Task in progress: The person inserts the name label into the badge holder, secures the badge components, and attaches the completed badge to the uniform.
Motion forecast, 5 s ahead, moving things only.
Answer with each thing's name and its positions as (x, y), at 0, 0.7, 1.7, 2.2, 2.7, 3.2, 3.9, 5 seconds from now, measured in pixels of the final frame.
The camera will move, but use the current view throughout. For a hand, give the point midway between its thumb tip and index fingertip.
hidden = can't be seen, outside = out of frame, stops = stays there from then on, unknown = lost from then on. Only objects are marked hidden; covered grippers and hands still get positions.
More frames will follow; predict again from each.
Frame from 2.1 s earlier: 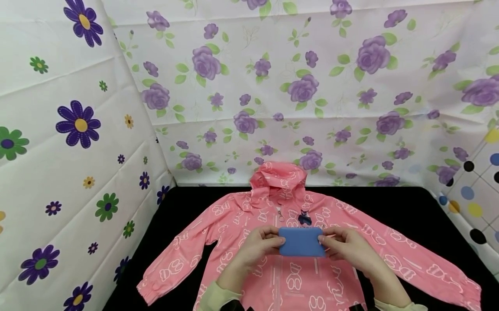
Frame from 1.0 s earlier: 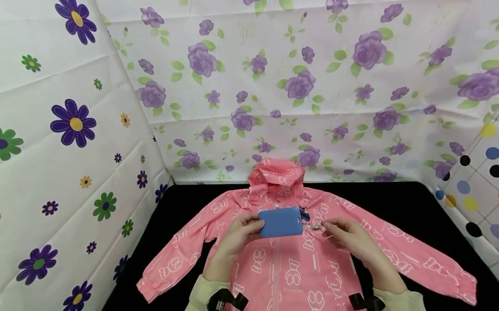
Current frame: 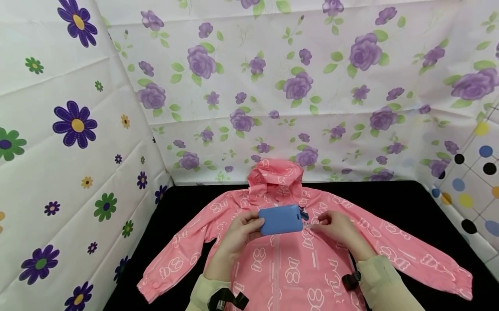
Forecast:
right hand: (310, 221) (311, 229) (315, 223) (323, 208) (322, 208) (319, 211) (317, 211) (311, 212)

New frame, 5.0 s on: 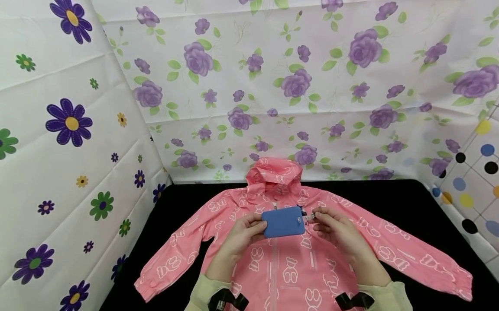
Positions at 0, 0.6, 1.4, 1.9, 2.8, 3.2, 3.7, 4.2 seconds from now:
blue badge holder with metal clip: (283, 222) (304, 229) (286, 245) (274, 256) (272, 256) (271, 255) (269, 252) (268, 252)
left hand: (265, 220) (263, 214) (281, 230) (282, 239) (279, 241) (278, 240) (276, 238) (274, 236)
right hand: (310, 212) (306, 214) (294, 225) (291, 228) (289, 228) (289, 227) (289, 226) (293, 224)

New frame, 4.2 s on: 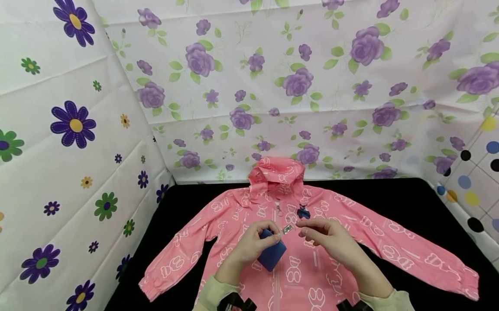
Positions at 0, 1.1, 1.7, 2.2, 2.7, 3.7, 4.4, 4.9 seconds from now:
blue badge holder with metal clip: (271, 251) (273, 257) (273, 262) (280, 264) (275, 261) (288, 269) (298, 271) (296, 270)
left hand: (277, 235) (281, 244) (284, 245) (283, 237) (287, 239) (285, 242) (288, 226) (295, 223)
right hand: (295, 224) (292, 229) (292, 234) (296, 232) (298, 234) (299, 222) (302, 227) (301, 226)

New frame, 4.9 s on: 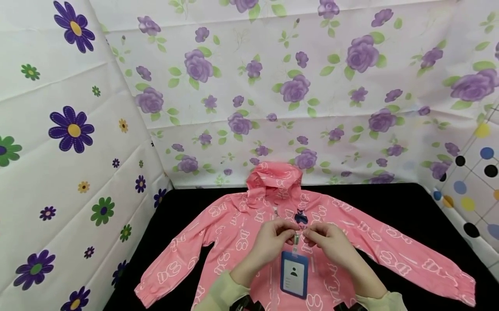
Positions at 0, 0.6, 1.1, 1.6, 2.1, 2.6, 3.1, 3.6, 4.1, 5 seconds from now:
blue badge holder with metal clip: (294, 275) (291, 272) (300, 272) (298, 272) (293, 273) (293, 274) (289, 269) (287, 257) (254, 255) (251, 250)
left hand: (292, 228) (291, 226) (293, 226) (290, 230) (288, 232) (287, 231) (285, 224) (275, 215) (252, 212) (249, 214)
right hand: (299, 231) (300, 231) (301, 228) (301, 229) (298, 230) (296, 231) (292, 227) (282, 216) (265, 210) (257, 211)

